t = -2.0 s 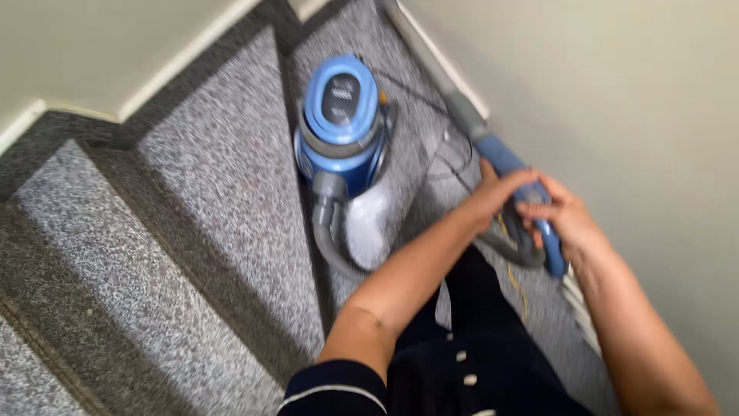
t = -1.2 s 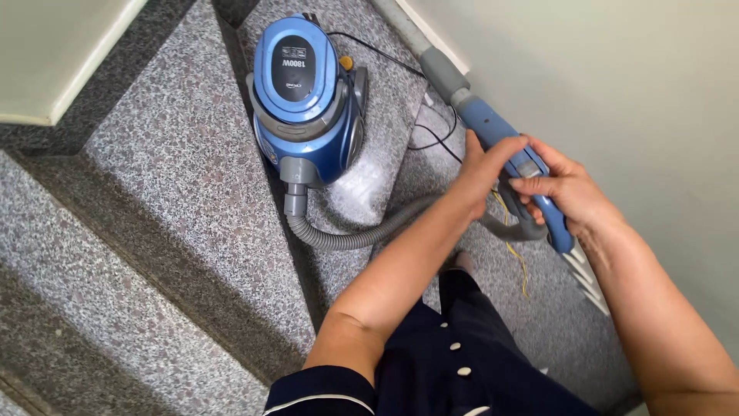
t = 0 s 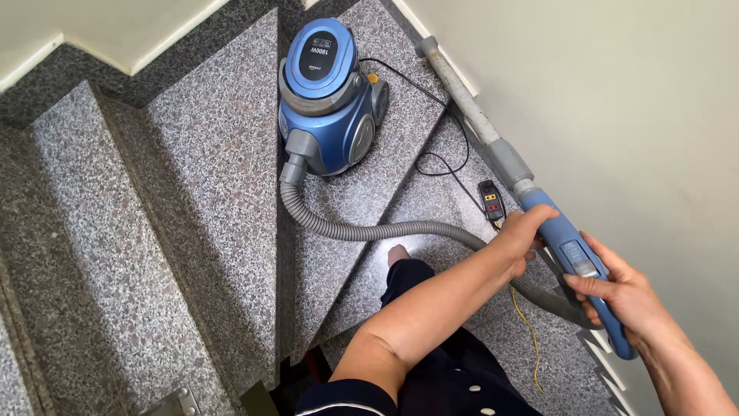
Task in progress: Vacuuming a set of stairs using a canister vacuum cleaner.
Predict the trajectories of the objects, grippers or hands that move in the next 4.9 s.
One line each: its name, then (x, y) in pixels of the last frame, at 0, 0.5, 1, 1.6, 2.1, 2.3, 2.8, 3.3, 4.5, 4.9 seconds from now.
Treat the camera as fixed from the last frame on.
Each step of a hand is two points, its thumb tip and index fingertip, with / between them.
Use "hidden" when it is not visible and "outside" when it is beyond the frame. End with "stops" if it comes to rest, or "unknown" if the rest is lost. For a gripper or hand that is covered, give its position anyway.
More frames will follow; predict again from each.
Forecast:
vacuum wand with blue handle and grey hose: (516, 176) (544, 217) (541, 255) (545, 284) (516, 273) (505, 262) (507, 258) (516, 261) (560, 315) (583, 362)
left hand: (553, 211)/(554, 223) (581, 264)/(581, 277) (572, 308)/(566, 321) (561, 340)/(569, 346) (535, 320)/(540, 321) (521, 304)/(528, 306) (526, 303)/(531, 304) (538, 309)/(540, 311) (620, 391)/(594, 356) outside/(609, 403)
right hand: (569, 281)/(579, 236) (611, 342)/(620, 299) (600, 400)/(619, 358) outside/(623, 401) (542, 401)/(568, 360) (525, 376)/(548, 338) (526, 370)/(551, 331) (544, 372)/(562, 333) outside/(620, 389) outside

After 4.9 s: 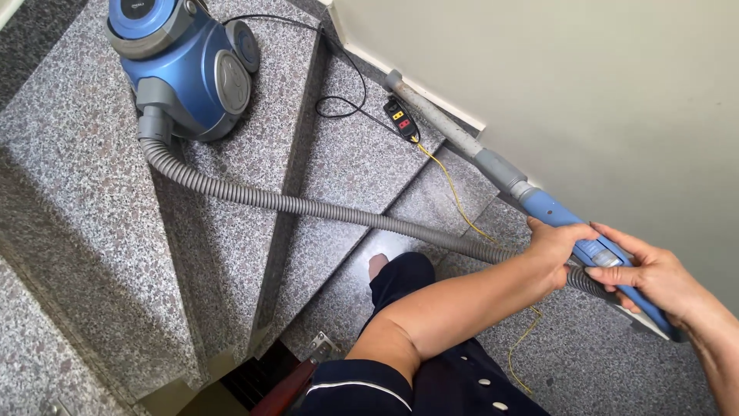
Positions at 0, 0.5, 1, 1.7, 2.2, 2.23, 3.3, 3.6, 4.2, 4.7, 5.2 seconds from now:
vacuum wand with blue handle and grey hose: (508, 178) (546, 215) (562, 226) (561, 230) (600, 281) (600, 282) (577, 262) (563, 235) (542, 230) (500, 260) (451, 234)
left hand: (593, 231)/(553, 212) (648, 283)/(585, 258) (662, 297)/(614, 281) (663, 299)/(607, 286) (730, 382)/(654, 355) (732, 385)/(656, 356) (663, 341)/(645, 323) (642, 303)/(618, 281) (608, 306)/(587, 280) (550, 311)/(531, 286) (486, 270)/(472, 249)
right hand: (593, 271)/(594, 230) (647, 330)/(644, 284) (664, 352)/(661, 305) (662, 362)/(665, 318) outside/(715, 392) outside/(715, 395) outside/(683, 377) (688, 401)/(673, 337) (649, 335)/(638, 286) (579, 344)/(573, 303) (509, 305)/(505, 270)

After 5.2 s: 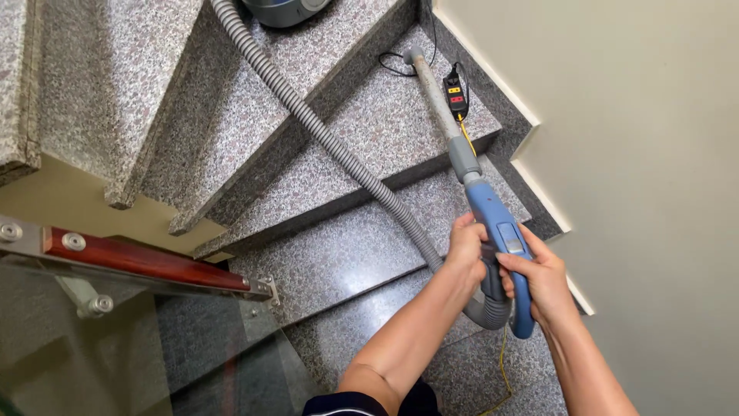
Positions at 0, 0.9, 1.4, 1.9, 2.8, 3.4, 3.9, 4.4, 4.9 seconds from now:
vacuum wand with blue handle and grey hose: (466, 164) (433, 90) (439, 110) (453, 154) (473, 212) (491, 231) (457, 253) (421, 234) (403, 250)
left hand: (487, 232)/(480, 210) (442, 131)/(446, 133) (466, 153)/(459, 153) (505, 194)/(491, 192) (557, 250)/(528, 249) (579, 274)/(555, 275) (532, 278)/(517, 286) (471, 261)/(470, 267) (450, 259)/(447, 266)
right hand: (501, 256)/(512, 223) (444, 146)/(458, 131) (465, 171)/(479, 147) (518, 223)/(516, 189) (591, 297)/(570, 255) (644, 328)/(618, 281) (587, 338)/(562, 293) (524, 319)/(511, 277) (542, 311)/(518, 271)

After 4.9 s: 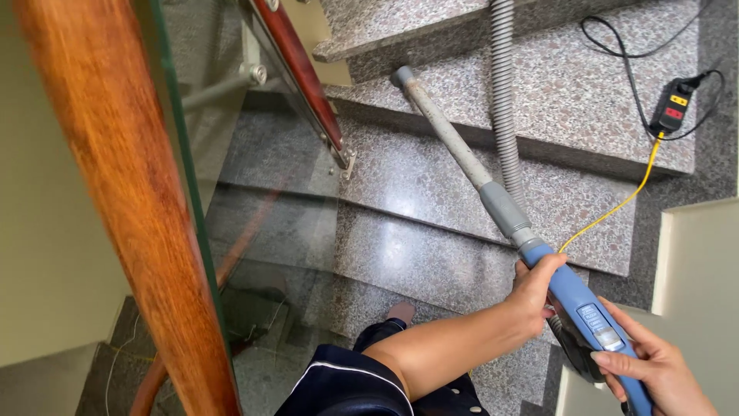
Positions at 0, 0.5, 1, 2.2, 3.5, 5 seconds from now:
vacuum wand with blue handle and grey hose: (509, 216) (504, 213) (509, 208) (470, 180) (511, 198) (512, 188)
left hand: (564, 258)/(544, 261) (559, 249)/(547, 249) (565, 238)/(561, 240) (525, 204)/(521, 196) (581, 227)/(553, 216) (586, 206)/(555, 196)
right hand: (599, 361)/(601, 314) (611, 326)/(602, 277) (627, 308)/(609, 257) (589, 239)/(568, 198) (623, 268)/(606, 229) (637, 241)/(620, 207)

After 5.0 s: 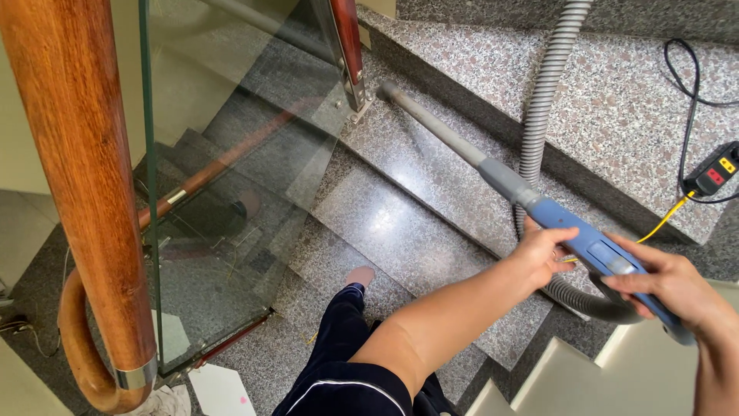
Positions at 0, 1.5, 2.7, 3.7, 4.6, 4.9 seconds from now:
vacuum wand with blue handle and grey hose: (509, 185) (501, 232) (481, 259) (392, 226) (410, 229) (419, 219)
left hand: (575, 230)/(549, 211) (561, 263)/(567, 266) (545, 287)/(549, 291) (429, 249)/(429, 250) (448, 242)/(448, 246) (456, 226)/(458, 233)
right hand: (610, 283)/(610, 244) (615, 346)/(617, 297) (601, 374)/(595, 320) (437, 301)/(442, 269) (478, 285)/(472, 254) (493, 265)/(483, 239)

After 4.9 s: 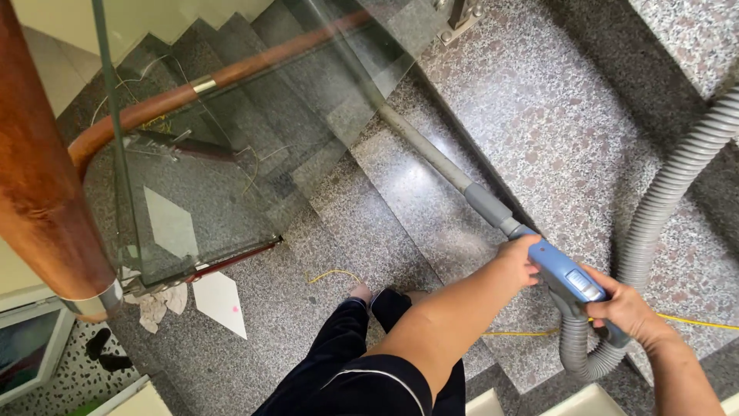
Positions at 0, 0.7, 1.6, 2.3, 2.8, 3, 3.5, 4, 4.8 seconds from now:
vacuum wand with blue handle and grey hose: (492, 209) (493, 240) (483, 280) (467, 262) (449, 277) (458, 295) (451, 318) (454, 354) outside
left hand: (541, 235)/(537, 242) (542, 265)/(531, 273) (526, 314)/(509, 312) (504, 295)/(486, 291) (479, 313)/(472, 305) (484, 335)/(479, 328) (483, 354)/(485, 360) (486, 400)/(474, 377) outside
right hand: (581, 307)/(576, 266) (581, 356)/(576, 310) (542, 403)/(553, 357) (519, 375)/(524, 331) (491, 392)/(500, 349) outside/(519, 372) outside/(505, 404) outside outside

